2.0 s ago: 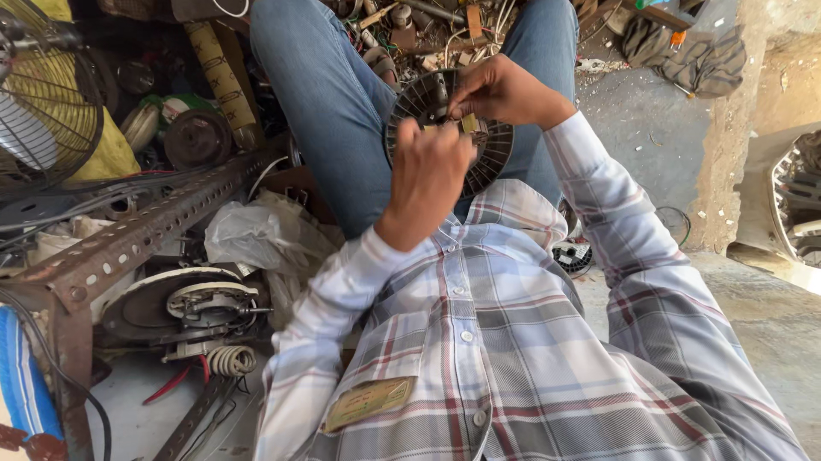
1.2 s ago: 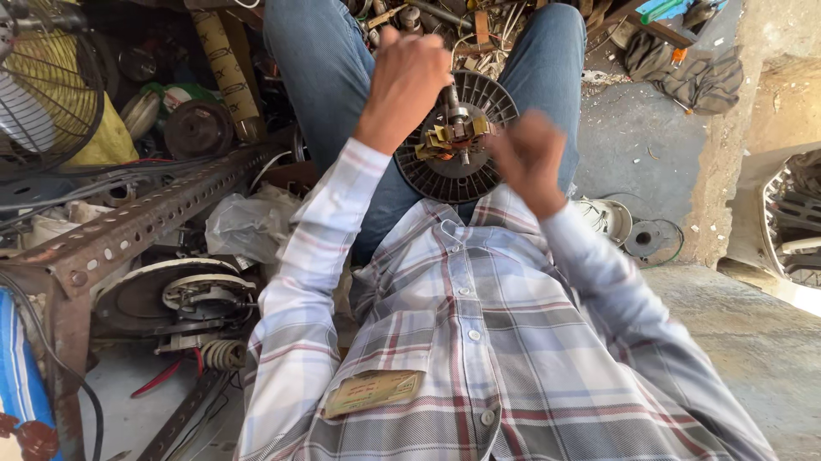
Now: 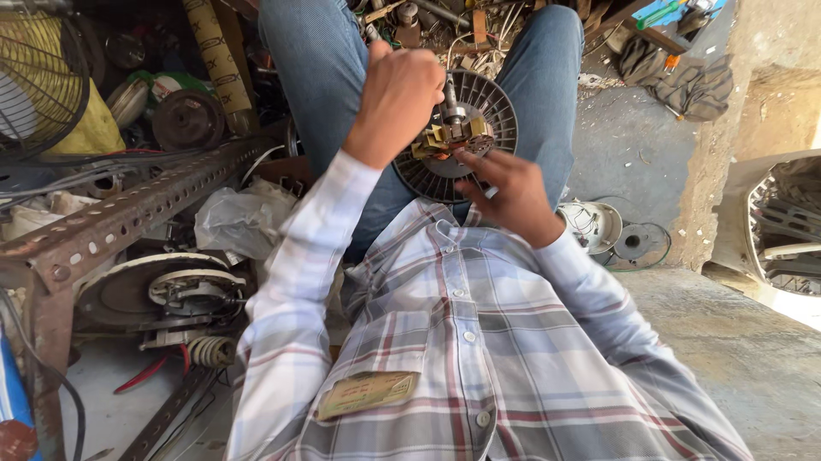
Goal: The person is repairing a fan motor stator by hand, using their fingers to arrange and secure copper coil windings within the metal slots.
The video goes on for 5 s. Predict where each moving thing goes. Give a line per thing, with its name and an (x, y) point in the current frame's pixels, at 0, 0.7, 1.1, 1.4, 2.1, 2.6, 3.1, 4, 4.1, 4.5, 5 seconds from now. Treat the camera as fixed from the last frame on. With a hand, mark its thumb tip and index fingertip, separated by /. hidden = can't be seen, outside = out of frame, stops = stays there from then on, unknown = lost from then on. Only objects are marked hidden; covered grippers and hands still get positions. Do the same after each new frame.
fan motor stator with shaft and copper windings: (454, 136) (466, 124) (469, 140) (455, 142) (456, 140) (454, 132) (461, 136) (459, 126) (455, 143) (459, 136) (461, 134)
left hand: (441, 82)/(433, 87) (459, 39)/(456, 48) (463, 97)/(454, 101) (462, 206)/(461, 198) (487, 187)/(482, 173) (454, 214)/(448, 215) (442, 100)/(428, 109) (490, 160)/(476, 165) (484, 192)/(474, 187) (440, 170)/(429, 179) (471, 54)/(461, 58)
right hand: (464, 188)/(461, 156) (462, 89)/(457, 85) (465, 110)/(460, 107) (482, 123)/(476, 119) (492, 116)/(492, 109) (492, 103)/(493, 104) (467, 184)/(463, 152) (479, 117)/(473, 112) (478, 122)/(471, 118) (471, 176)/(462, 155) (472, 101)/(473, 95)

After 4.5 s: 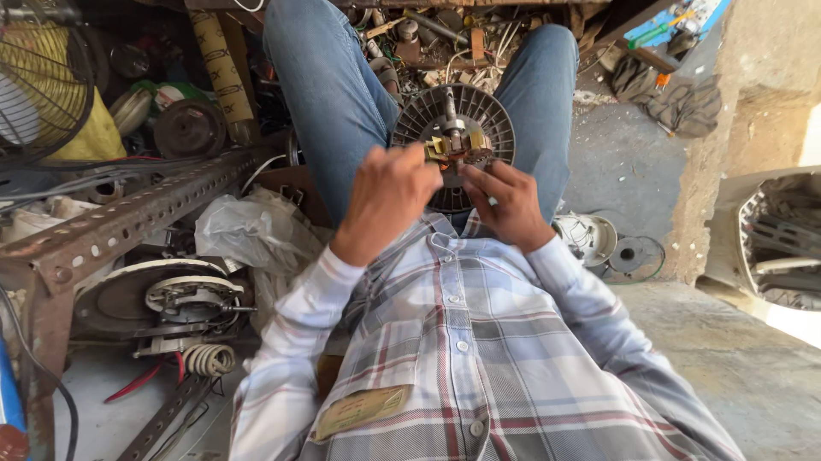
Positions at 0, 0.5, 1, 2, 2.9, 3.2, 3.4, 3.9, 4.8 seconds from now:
left hand: (437, 180)/(427, 188) (469, 68)/(459, 72) (451, 185)/(447, 193) (468, 69)/(458, 75) (440, 105)/(428, 107) (463, 59)/(454, 64) (483, 121)/(472, 130) (447, 204)/(435, 205) (483, 180)/(470, 171)
right hand: (467, 186)/(460, 165) (470, 114)/(470, 108) (481, 109)/(470, 101) (463, 104)/(460, 94) (465, 181)/(466, 164) (451, 115)/(446, 109) (477, 118)/(465, 112) (467, 185)/(457, 170) (469, 132)/(464, 129)

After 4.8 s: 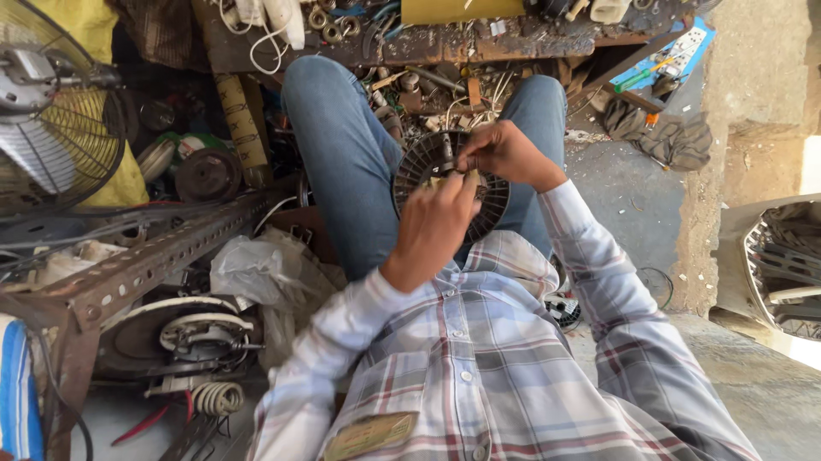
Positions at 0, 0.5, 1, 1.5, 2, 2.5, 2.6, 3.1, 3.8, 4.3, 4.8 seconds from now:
left hand: (480, 209)/(467, 201) (455, 243)/(452, 246) (431, 137)/(423, 137) (471, 152)/(464, 153) (472, 207)/(470, 194) (469, 214)/(466, 195) (462, 218)/(459, 201) (438, 218)/(429, 224) (430, 175)/(415, 173) (443, 148)/(429, 145) (439, 145)/(430, 143)
right hand: (466, 165)/(461, 162) (470, 209)/(460, 199) (464, 213)/(461, 196) (465, 150)/(457, 145) (464, 149)/(464, 146) (462, 147)/(460, 146) (462, 152)/(456, 149) (469, 211)/(460, 197) (457, 210)/(455, 195) (471, 190)/(476, 172) (459, 189)/(467, 166)

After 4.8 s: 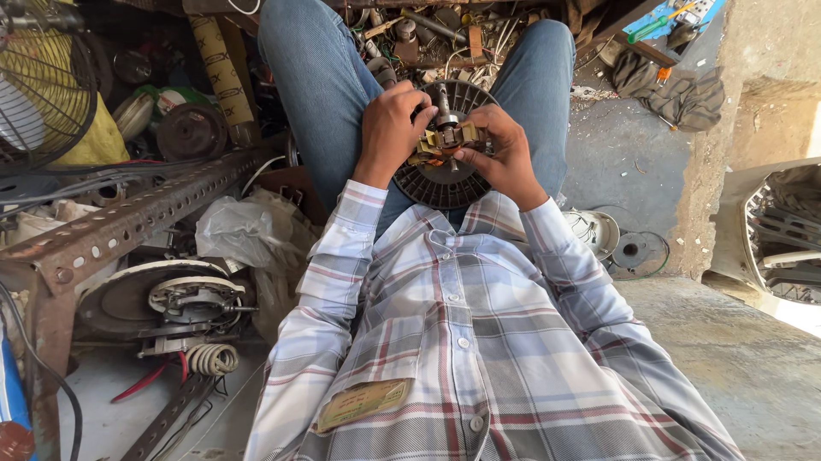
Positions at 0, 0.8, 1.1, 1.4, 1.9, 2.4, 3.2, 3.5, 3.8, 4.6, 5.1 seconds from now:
left hand: (436, 109)/(426, 107) (445, 90)/(425, 90) (478, 149)/(458, 152) (436, 208)/(442, 203) (431, 117)/(419, 117) (418, 104)/(413, 104) (461, 187)/(454, 186) (444, 204)/(438, 193) (428, 105)/(416, 107) (463, 195)/(451, 201) (437, 133)/(420, 140)
right hand: (456, 157)/(465, 132) (445, 119)/(450, 117) (459, 106)/(454, 102) (481, 107)/(478, 105) (455, 190)/(452, 162) (453, 189)/(449, 162) (469, 111)/(458, 107) (469, 167)/(464, 151) (456, 188)/(452, 157) (466, 102)/(464, 96) (461, 182)/(455, 158)

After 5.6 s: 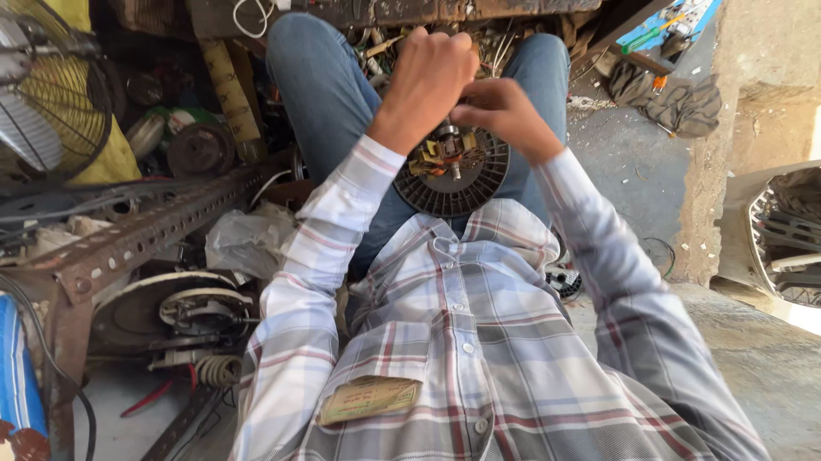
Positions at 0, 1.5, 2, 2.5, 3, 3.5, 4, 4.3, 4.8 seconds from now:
left hand: (466, 61)/(455, 70) (443, 99)/(429, 93) (474, 142)/(465, 144) (441, 190)/(430, 185) (457, 72)/(446, 78) (457, 209)/(449, 203) (432, 114)/(414, 126) (457, 86)/(443, 80) (496, 210)/(482, 206)
right hand: (459, 113)/(458, 111) (478, 152)/(491, 161) (464, 121)/(462, 118) (467, 180)/(458, 164) (475, 111)/(477, 108) (469, 129)/(465, 124) (466, 190)/(462, 171) (471, 111)/(474, 107) (472, 130)/(467, 126)

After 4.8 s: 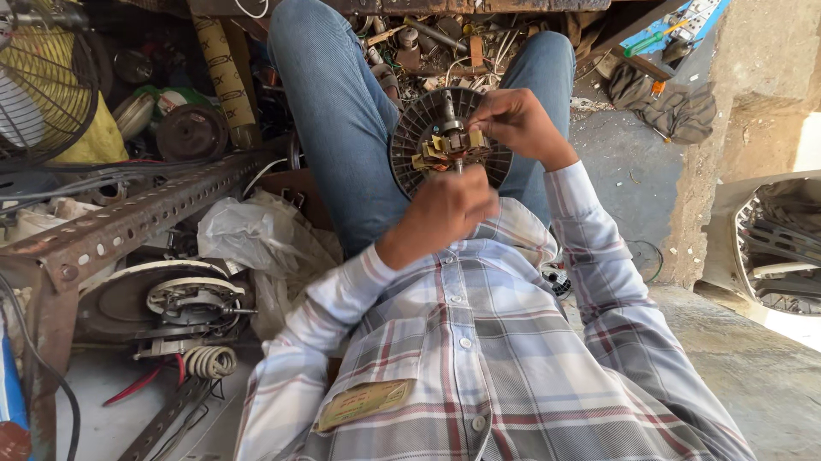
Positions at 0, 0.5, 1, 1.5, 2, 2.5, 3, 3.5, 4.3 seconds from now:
fan motor stator with shaft and copper windings: (453, 145) (452, 146) (451, 145) (449, 150) (460, 153) (457, 147) (459, 149) (454, 150) (437, 148)
left hand: (498, 212)/(484, 207) (496, 225)/(506, 207) (463, 250)/(472, 247) (426, 126)/(413, 132) (450, 108)/(439, 114) (444, 94)/(435, 99) (448, 97)/(439, 102) (437, 101)/(431, 104) (471, 190)/(467, 174)
right hand: (475, 128)/(471, 124) (471, 111)/(471, 110) (483, 106)/(491, 106) (459, 192)/(454, 168) (469, 163)/(481, 114) (469, 160)/(472, 123) (467, 167)/(461, 140) (464, 163)/(454, 125) (474, 133)/(448, 113)

